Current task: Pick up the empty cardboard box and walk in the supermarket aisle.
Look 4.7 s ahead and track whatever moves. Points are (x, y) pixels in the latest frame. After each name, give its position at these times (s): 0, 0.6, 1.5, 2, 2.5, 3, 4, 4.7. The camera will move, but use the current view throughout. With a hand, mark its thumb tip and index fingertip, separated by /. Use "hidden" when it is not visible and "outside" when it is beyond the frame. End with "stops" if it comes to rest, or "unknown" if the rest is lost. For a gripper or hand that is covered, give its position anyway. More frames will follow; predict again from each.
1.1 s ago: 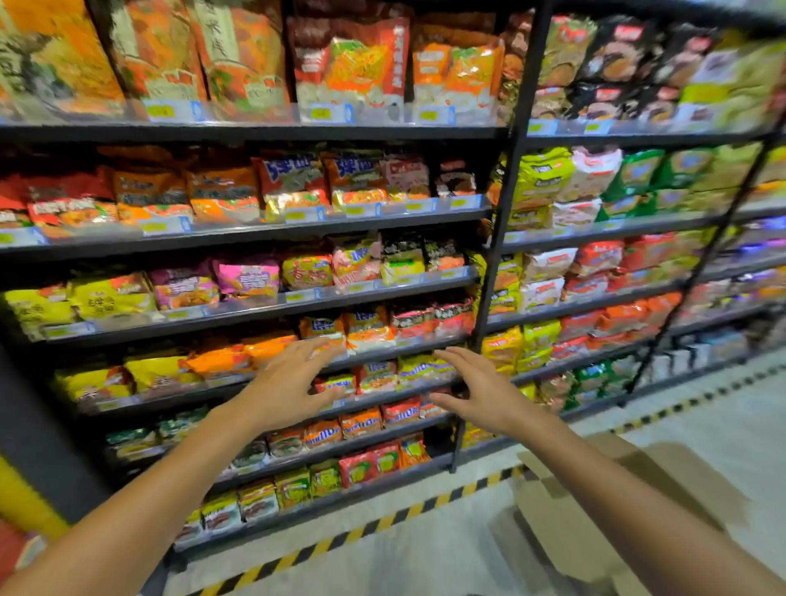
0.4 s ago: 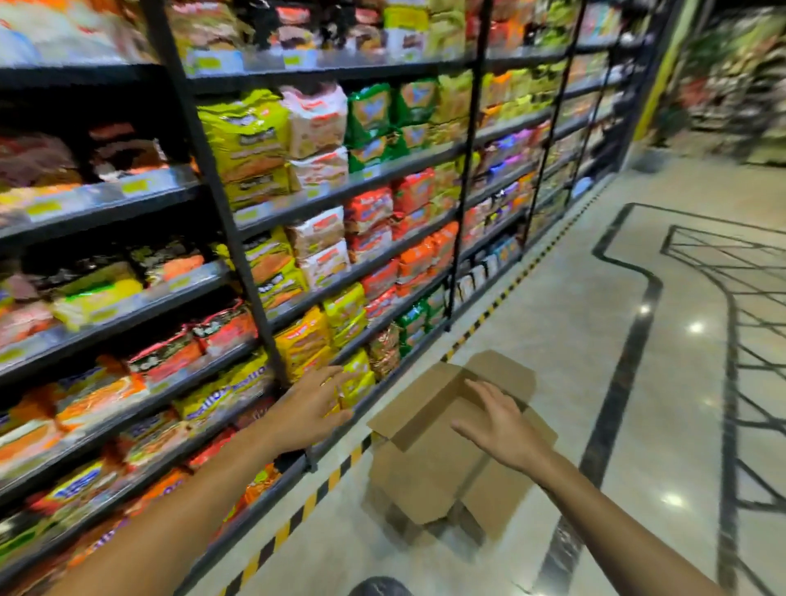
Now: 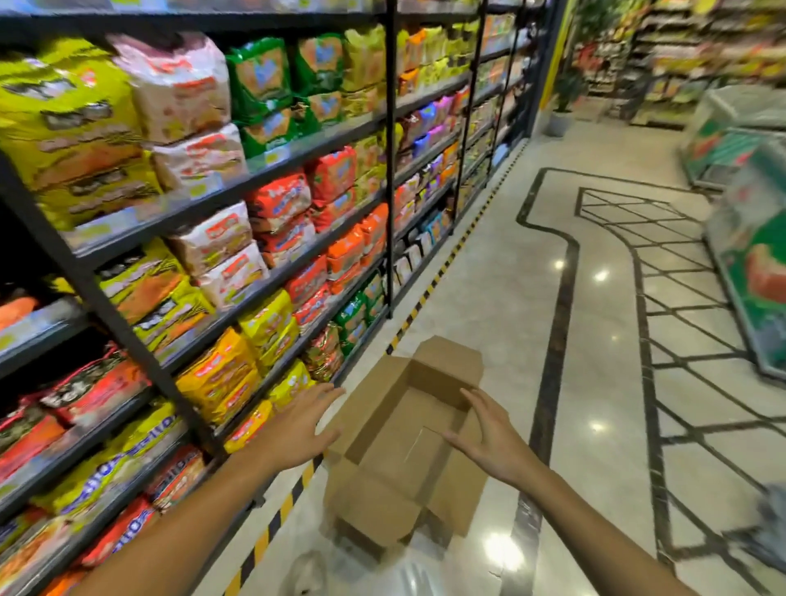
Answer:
open brown cardboard box: (408, 445) (408, 445) (408, 445) (413, 435) (414, 407) (447, 313) (564, 219) (663, 190)
left hand: (347, 424)/(347, 386) (350, 353)/(357, 332) (357, 453)/(355, 420) (352, 455)/(357, 424) (355, 409)/(362, 386) (363, 324)/(371, 299) (456, 230)/(465, 195) (572, 193)/(580, 163)
right hand: (442, 429)/(463, 387) (413, 377)/(441, 361) (417, 491)/(447, 477) (423, 503)/(448, 481) (438, 463)/(453, 441) (468, 386)/(487, 353) (600, 302)/(638, 262) (714, 249)/(751, 215)

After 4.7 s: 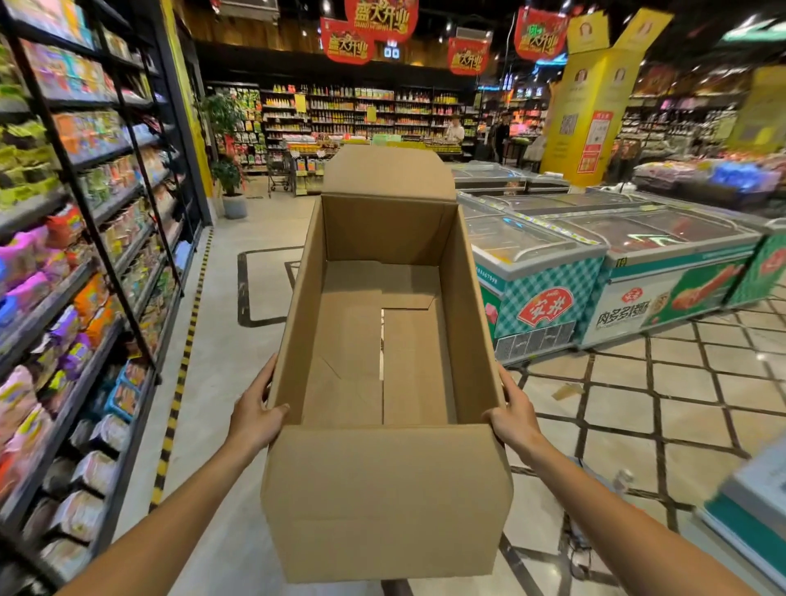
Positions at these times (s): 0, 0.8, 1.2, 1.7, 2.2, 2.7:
open brown cardboard box: (387, 329) (409, 250) (418, 236) (418, 238) (421, 266) (426, 308)
left hand: (289, 399)/(277, 349) (357, 274)/(351, 251) (381, 259)/(375, 238) (391, 256)/(384, 242) (405, 278)/(397, 269) (412, 321)/(404, 314)
right hand: (488, 413)/(492, 357) (460, 284)/(465, 260) (467, 260)/(466, 242) (460, 251)/(459, 240) (460, 281)/(454, 270) (462, 321)/(455, 312)

